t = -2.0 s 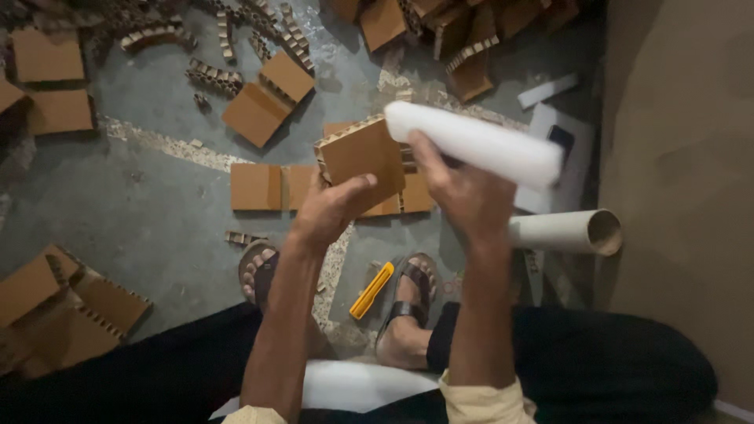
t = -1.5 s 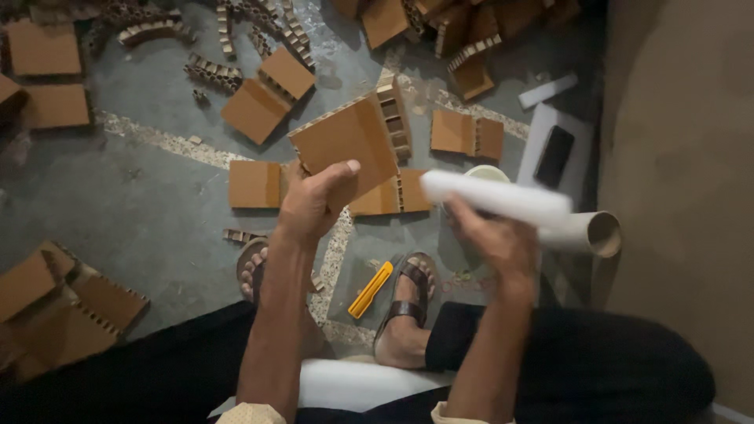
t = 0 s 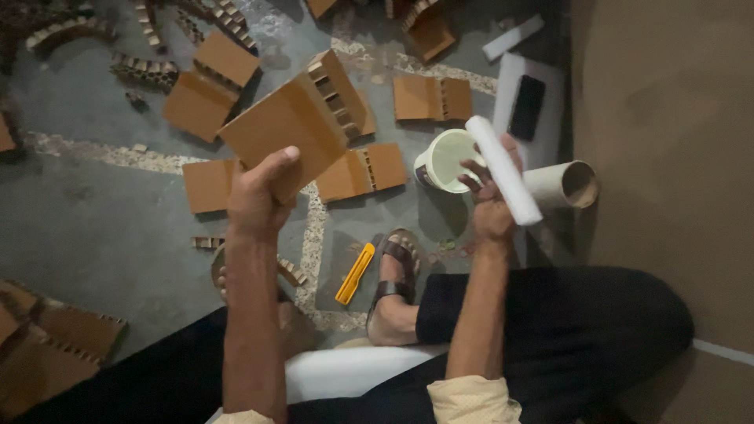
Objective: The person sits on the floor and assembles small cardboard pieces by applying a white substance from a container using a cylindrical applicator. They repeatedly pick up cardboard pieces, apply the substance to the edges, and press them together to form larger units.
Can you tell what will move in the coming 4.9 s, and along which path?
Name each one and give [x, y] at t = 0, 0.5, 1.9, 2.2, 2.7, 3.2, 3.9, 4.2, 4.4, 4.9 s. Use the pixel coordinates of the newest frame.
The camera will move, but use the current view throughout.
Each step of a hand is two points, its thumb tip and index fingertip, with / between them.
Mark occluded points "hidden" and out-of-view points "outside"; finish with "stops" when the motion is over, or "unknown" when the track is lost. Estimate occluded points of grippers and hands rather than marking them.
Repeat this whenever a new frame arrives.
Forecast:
white foam applicator stick: [503, 170] [407, 197] [414, 204] stops
notched honeycomb cardboard piece: [297, 122] [303, 130] [357, 148] [345, 156] [314, 228] [320, 228] [323, 223] [322, 224] [319, 223] [330, 220]
left hand: [289, 152]/[280, 125] [294, 156]/[283, 129] [338, 173]/[330, 153] [334, 166]/[322, 141] [337, 228]/[285, 210] [341, 233]/[292, 212] [345, 228]/[296, 209] [344, 229]/[299, 211] [343, 228]/[296, 209] [307, 207]/[304, 199]
right hand: [509, 169]/[507, 136] [410, 206]/[412, 208] [383, 183]/[390, 151] [362, 190]/[383, 166] [330, 251]/[332, 243] [417, 239]/[426, 240] [432, 222]/[439, 228] [429, 227]/[436, 231] [420, 237]/[429, 241] [349, 211]/[350, 205]

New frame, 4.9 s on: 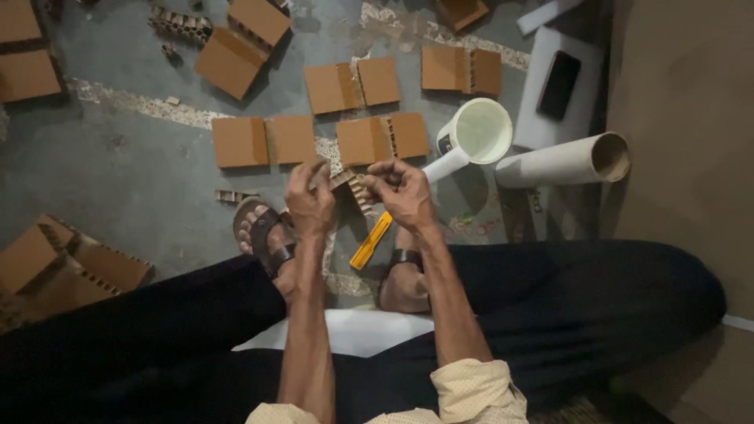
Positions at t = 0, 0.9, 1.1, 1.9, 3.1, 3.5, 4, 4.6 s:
notched honeycomb cardboard piece: [350, 187] [350, 187] [350, 187] [355, 192] [341, 138] [365, 127] [365, 127] [332, 115]
thin rubber band: [353, 177] [344, 196] [344, 204] [351, 213] [340, 159] hidden hidden hidden
left hand: [327, 172]/[324, 163] [294, 184]/[315, 177] [291, 190]/[304, 161] [328, 206]/[327, 187] [328, 160]/[309, 140] [350, 147]/[323, 120] [351, 143]/[328, 116] [326, 141]/[299, 113]
right hand: [369, 178]/[370, 172] [388, 190]/[375, 172] [383, 208]/[381, 156] [371, 216]/[376, 188] [359, 168]/[373, 163] [370, 144]/[384, 114] [336, 142]/[347, 116] [298, 124]/[307, 97]

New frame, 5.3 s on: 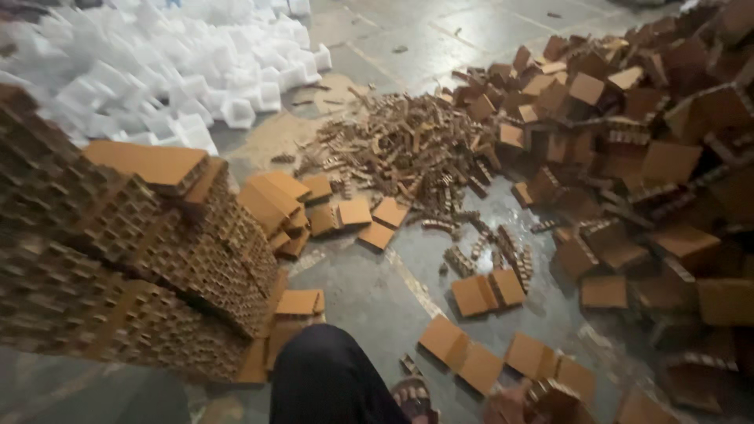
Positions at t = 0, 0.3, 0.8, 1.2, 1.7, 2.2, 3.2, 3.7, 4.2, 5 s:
notched honeycomb cardboard piece: [557, 400] [543, 402] [603, 409] outside hidden hidden hidden hidden hidden hidden
notched honeycomb cardboard piece: [461, 355] [461, 355] [461, 355] [475, 368] [498, 357] [595, 390] [632, 392] [616, 390] outside outside
left hand: [536, 401]/[522, 371] [528, 399]/[509, 371] [454, 354]/[427, 334] [468, 355]/[448, 345] [491, 352]/[482, 325] [550, 357]/[559, 342] [598, 372]/[588, 346] [597, 387]/[574, 367] [520, 413]/[510, 406] [539, 423]/[524, 401]
right hand: [536, 379]/[547, 370] [549, 417]/[560, 411] outside/[636, 419] outside outside outside/[635, 420] outside/[667, 418] outside/[647, 408] outside outside

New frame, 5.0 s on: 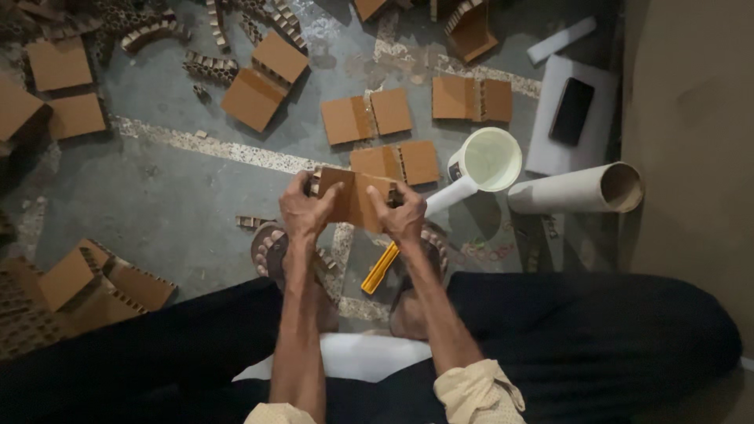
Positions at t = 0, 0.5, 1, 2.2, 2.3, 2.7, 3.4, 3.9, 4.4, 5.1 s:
notched honeycomb cardboard piece: [356, 197] [373, 188] [383, 183] [349, 206] [353, 212] [350, 212] [353, 210] stops
left hand: [340, 187]/[320, 177] [356, 176]/[344, 159] [367, 175]/[353, 158] [355, 209]/[336, 191] [355, 212]/[338, 198] [355, 215]/[333, 202] [360, 208]/[334, 196] stops
right hand: [373, 192]/[382, 183] [384, 180]/[388, 178] [389, 179]/[398, 169] [360, 237]/[366, 204] [361, 241]/[364, 210] [426, 239]/[430, 235] [470, 232]/[473, 232] [463, 232]/[463, 232] [460, 219]/[466, 217] [455, 218]/[459, 220]

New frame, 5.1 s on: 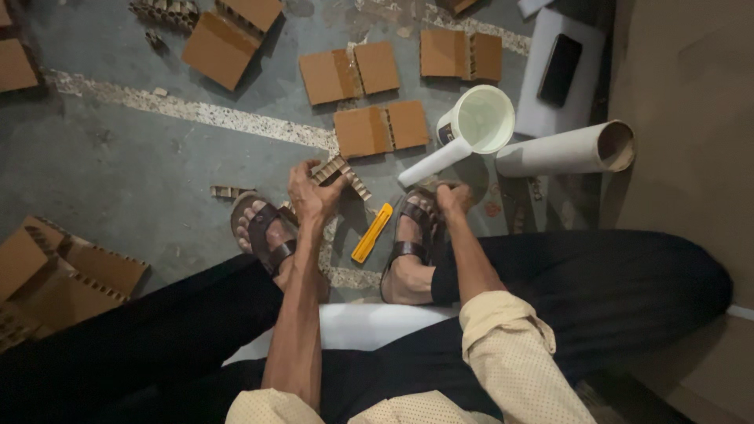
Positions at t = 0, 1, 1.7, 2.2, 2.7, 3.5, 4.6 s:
notched honeycomb cardboard piece: [339, 175] [336, 181] [336, 181] [340, 180] [346, 146] [349, 138] hidden
thin rubber band: hidden [348, 163] [331, 197] [336, 197] [347, 122] [352, 150] hidden
left hand: [346, 178]/[316, 164] [347, 164]/[339, 146] [283, 197]/[293, 150] [302, 193]/[307, 169] [318, 140]/[303, 130] [333, 147]/[330, 143] [224, 70]/[206, 50]
right hand: [441, 184]/[444, 186] [353, 164]/[356, 160] [369, 193]/[362, 152] [365, 197]/[352, 158] [367, 162]/[360, 151] [355, 153]/[365, 147] outside

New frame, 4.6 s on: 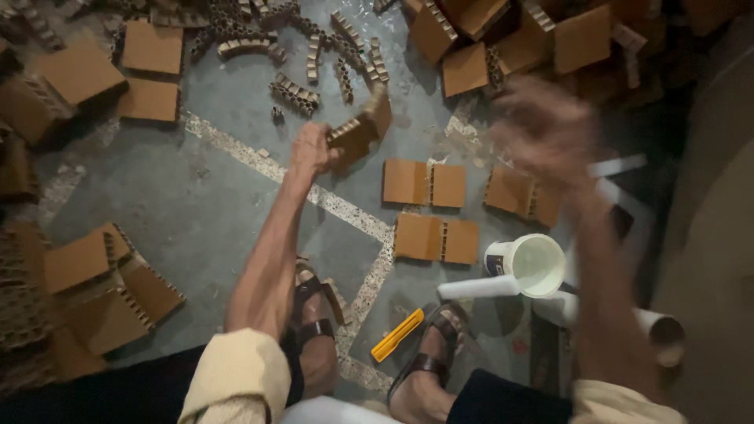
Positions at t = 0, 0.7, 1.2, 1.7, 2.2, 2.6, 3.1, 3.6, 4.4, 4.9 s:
notched honeycomb cardboard piece: [357, 130] [379, 221] [379, 253] [378, 247] [382, 246] [380, 246] [379, 248] [378, 247] [374, 244] [377, 249]
left hand: [337, 149]/[329, 131] [350, 223]/[354, 210] [384, 257]/[349, 228] [384, 256]/[353, 228] [389, 256]/[358, 228] [389, 255]/[358, 228] [389, 256]/[357, 228] [388, 256]/[358, 229] [388, 255]/[356, 227] [384, 237]/[352, 207]
right hand: [488, 124]/[503, 78] [379, 239]/[395, 233] [381, 283]/[392, 265] [482, 293]/[483, 297] [485, 287]/[484, 285] [478, 296]/[484, 291] [476, 297]/[484, 290] [479, 304]/[488, 298] [481, 312]/[490, 320] [413, 261]/[417, 254]

